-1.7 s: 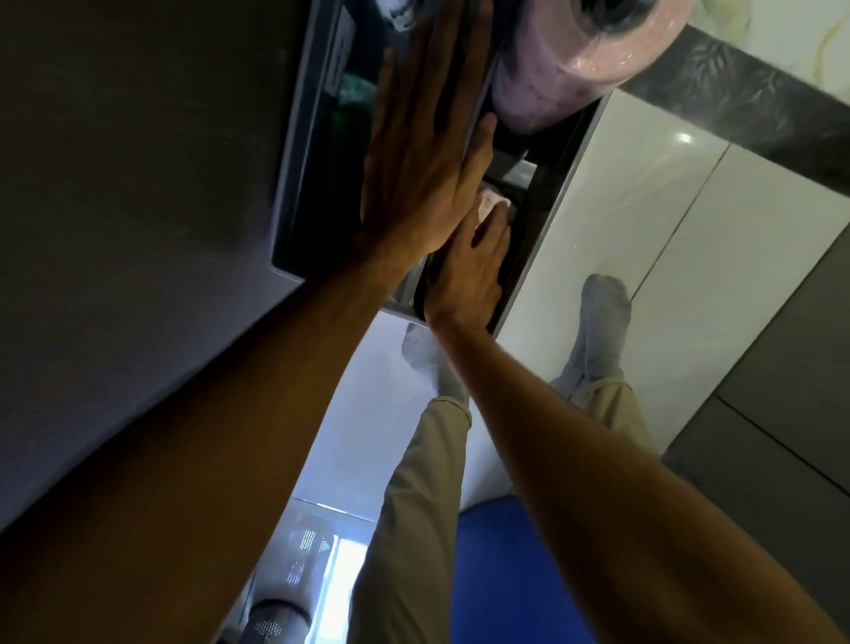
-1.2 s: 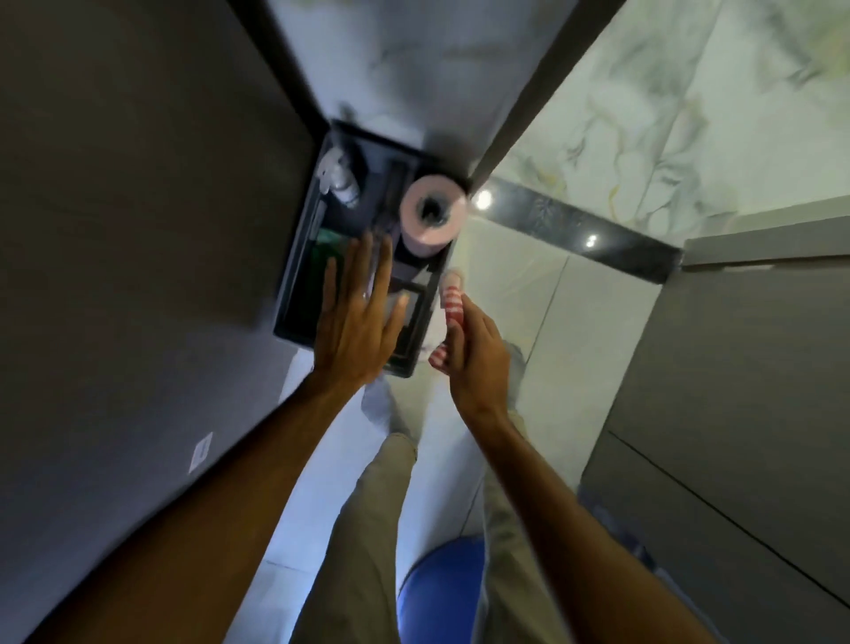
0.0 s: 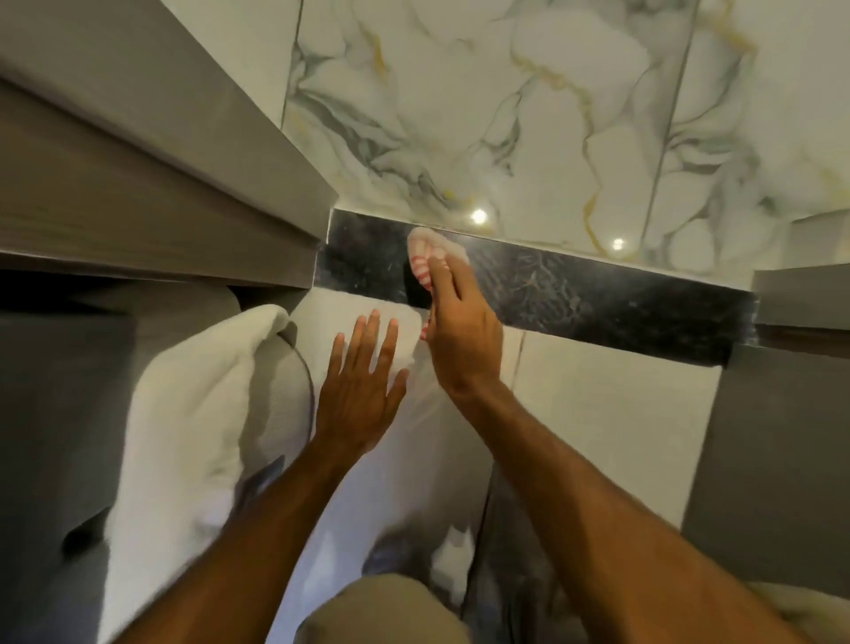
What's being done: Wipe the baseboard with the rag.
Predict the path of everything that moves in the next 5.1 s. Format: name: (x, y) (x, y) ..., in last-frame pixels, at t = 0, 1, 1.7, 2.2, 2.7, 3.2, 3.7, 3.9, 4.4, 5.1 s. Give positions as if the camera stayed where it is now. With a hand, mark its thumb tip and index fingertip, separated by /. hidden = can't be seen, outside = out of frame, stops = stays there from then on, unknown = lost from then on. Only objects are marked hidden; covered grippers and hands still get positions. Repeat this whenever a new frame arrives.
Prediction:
red and white checkered rag: (430, 263) (363, 228) (391, 278) (412, 296) (459, 331) (538, 335) (556, 331) (604, 279) (542, 274) (411, 234)
left hand: (410, 369)/(391, 325) (380, 361)/(361, 324) (371, 355)/(348, 322) (375, 358)/(350, 323) (378, 359)/(359, 322) (432, 357)/(425, 312) (468, 360)/(464, 311) (469, 358)/(462, 309) (456, 349)/(439, 305) (395, 364)/(356, 334)
right hand: (434, 289)/(443, 256) (352, 266)/(356, 217) (392, 323)/(392, 276) (407, 342)/(407, 298) (454, 368)/(469, 320) (509, 373)/(536, 322) (541, 355)/(568, 315) (552, 289)/(588, 254) (517, 302)/(540, 257) (396, 293)/(401, 239)

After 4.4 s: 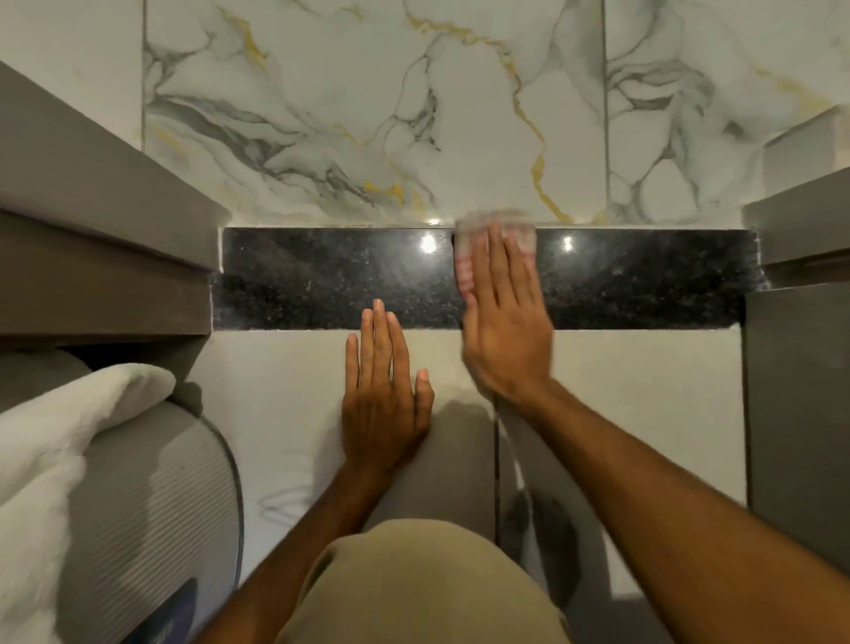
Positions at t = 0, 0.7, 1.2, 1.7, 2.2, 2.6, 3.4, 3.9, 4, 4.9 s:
red and white checkered rag: (495, 254) (324, 237) (289, 238) (420, 253) (543, 256) (686, 287) (651, 308) (502, 298) (558, 332) (265, 282)
left hand: (413, 368)/(380, 318) (340, 404)/(283, 376) (338, 405)/(287, 373) (355, 406)/(301, 369) (457, 412)/(442, 353) (492, 409)/(482, 348) (489, 405)/(479, 345) (431, 387)/(405, 336) (398, 393)/(369, 346) (311, 422)/(254, 397)
right hand: (473, 295)/(488, 233) (323, 315)/(314, 246) (286, 284)/(280, 224) (390, 292)/(393, 224) (516, 280)/(546, 213) (640, 290)/(697, 257) (617, 332)/(652, 284) (492, 345)/(500, 284) (529, 357)/(549, 300) (269, 346)/(244, 294)

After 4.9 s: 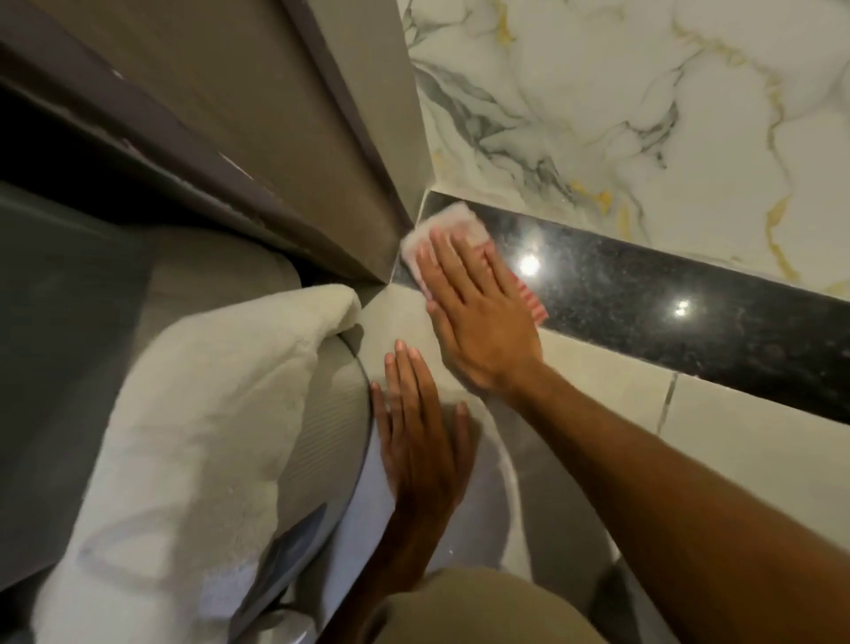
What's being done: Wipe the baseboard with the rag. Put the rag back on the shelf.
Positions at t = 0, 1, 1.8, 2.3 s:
red and white checkered rag: (461, 255) outside hidden hidden
left hand: (452, 401)/(409, 359) outside/(528, 532) unknown
right hand: (444, 316)/(436, 261) outside/(749, 591) unknown

